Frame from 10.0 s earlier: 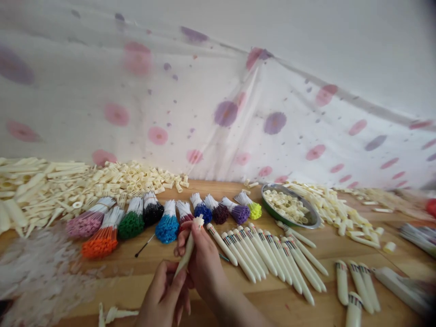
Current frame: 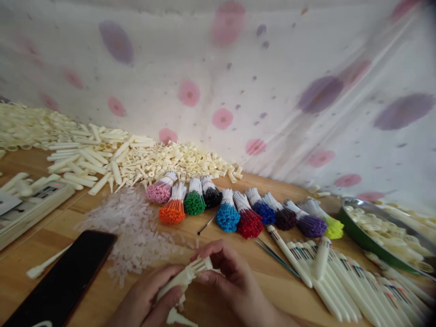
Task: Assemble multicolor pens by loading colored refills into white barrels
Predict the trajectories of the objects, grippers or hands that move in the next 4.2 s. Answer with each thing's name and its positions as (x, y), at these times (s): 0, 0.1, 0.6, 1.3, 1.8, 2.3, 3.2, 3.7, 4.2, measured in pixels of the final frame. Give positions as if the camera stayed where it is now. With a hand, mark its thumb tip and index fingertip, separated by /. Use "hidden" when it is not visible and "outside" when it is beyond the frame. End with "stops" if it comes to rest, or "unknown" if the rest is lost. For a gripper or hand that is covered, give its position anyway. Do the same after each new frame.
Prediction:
white slotted pen barrel: (184, 277) (182, 278) (181, 285) (182, 293) (183, 293) (186, 293) (200, 267) (200, 265) (200, 272)
left hand: (181, 282)/(192, 268) (180, 283)/(191, 267) (183, 291)/(196, 276) (183, 277)/(187, 309) (188, 282)/(190, 313) (189, 283)/(189, 313) (200, 271)/(194, 295) (198, 271)/(193, 294) (201, 275)/(197, 299)
right hand: (201, 275)/(202, 264) (199, 275)/(200, 266) (194, 278)/(209, 283) (200, 282)/(196, 272) (197, 274)/(201, 277) (199, 271)/(200, 277) (211, 240)/(217, 262) (214, 237)/(216, 258) (210, 241)/(215, 260)

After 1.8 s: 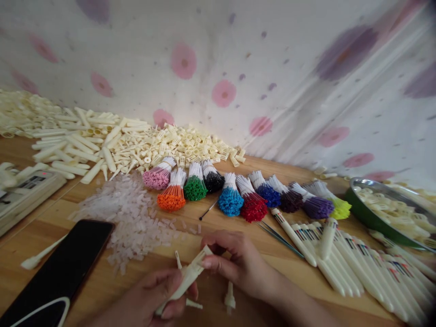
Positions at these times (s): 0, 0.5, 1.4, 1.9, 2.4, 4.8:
white slotted pen barrel: (185, 280) (189, 280) (202, 253) (202, 251) (203, 258) (206, 268)
left hand: (189, 270)/(194, 297) (191, 269)/(192, 297) (202, 257)/(197, 280) (200, 258)/(196, 278) (204, 261)/(201, 283) unknown
right hand: (199, 262)/(204, 263) (200, 258)/(203, 262) (214, 226)/(220, 248) (217, 223)/(219, 243) (212, 226)/(218, 245) (210, 235)/(223, 258)

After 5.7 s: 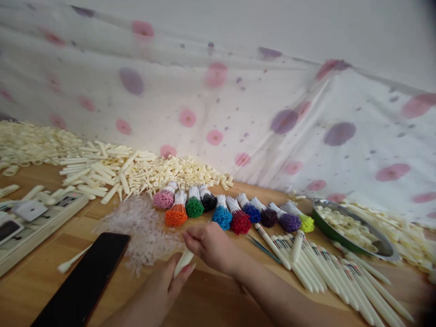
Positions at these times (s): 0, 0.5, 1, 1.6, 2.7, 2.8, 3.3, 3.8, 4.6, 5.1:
white slotted pen barrel: (184, 261) (155, 224) (159, 218) (162, 210) (190, 254) (191, 254) (192, 253) (189, 254) stops
pink-tipped pen refill: hidden hidden hidden (205, 187) (214, 247) (213, 247) (211, 249) (203, 249) (201, 248) (199, 249)
left hand: (191, 267)/(192, 267) (163, 225)/(162, 227) unknown
right hand: (183, 238)/(198, 250) (168, 192)/(168, 189) (164, 201)/(163, 196) (209, 185)/(206, 183) (229, 262)/(225, 252) (226, 261)/(222, 252) (223, 264)/(214, 260) (211, 248)/(204, 245) (209, 247)/(204, 245) (207, 249)/(201, 251)

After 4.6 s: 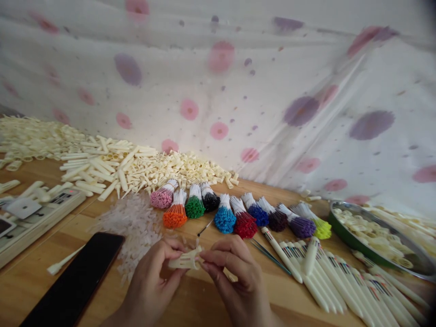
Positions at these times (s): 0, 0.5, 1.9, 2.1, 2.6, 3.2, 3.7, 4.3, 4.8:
white slotted pen barrel: (183, 262) (183, 262) (184, 257) (181, 252) (154, 226) (163, 242) (162, 240) (164, 243) (165, 247)
orange-tipped pen refill: hidden hidden hidden hidden hidden hidden (192, 225) (204, 247) (202, 245)
left hand: (177, 261)/(180, 260) (174, 262)/(180, 262) (173, 257)/(182, 262) (173, 252)/(179, 254) (163, 224)/(158, 231) (175, 221)/(169, 226) (175, 220)/(170, 226) (183, 245)/(178, 254) (183, 246)/(180, 253)
right hand: (205, 260)/(198, 259) (202, 262)/(195, 265) (203, 266)/(199, 261) (206, 258)/(199, 254) (187, 210)/(188, 215) (178, 219)/(181, 216) (195, 234)/(204, 248) (225, 234)/(220, 250) (218, 239)/(215, 239)

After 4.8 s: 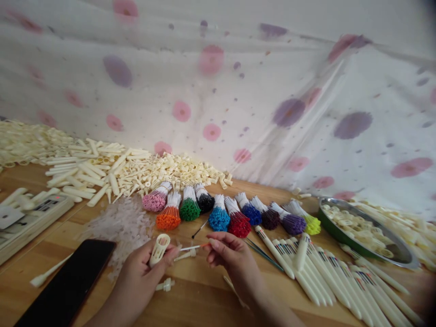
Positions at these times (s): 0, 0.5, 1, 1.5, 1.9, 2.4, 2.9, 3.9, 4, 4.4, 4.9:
white slotted pen barrel: (158, 251) (165, 255) (180, 261) (182, 264) (183, 265) (185, 268) (185, 268) (190, 277) (189, 274) (174, 256) (174, 274)
orange-tipped pen refill: (195, 247) (193, 248) (216, 249) (213, 254) (213, 255) (200, 264) (189, 267) (192, 277) (191, 275) (175, 257) (177, 274)
teal metal tweezers: (264, 254) (264, 254) (264, 254) (264, 254) (264, 254) (264, 254) (264, 254) (264, 254) (264, 254) (262, 250) (258, 248)
left hand: (176, 249)/(173, 256) (180, 257)/(181, 257) (183, 265)/(193, 248) (181, 266)/(195, 249) (180, 269)/(195, 251) (185, 272)/(198, 253) (182, 271)/(196, 252) (188, 278)/(205, 259) (187, 276)/(204, 257) (172, 262)/(184, 243) (177, 279)/(181, 269)
right hand: (211, 240)/(209, 240) (224, 229)/(224, 237) (240, 240)/(240, 248) (234, 242)/(233, 253) (236, 244)/(234, 253) (219, 259)/(217, 266) (209, 270)/(204, 263) (207, 274)/(200, 288) (212, 266)/(205, 276) (262, 240)/(261, 244) (264, 250)/(261, 252)

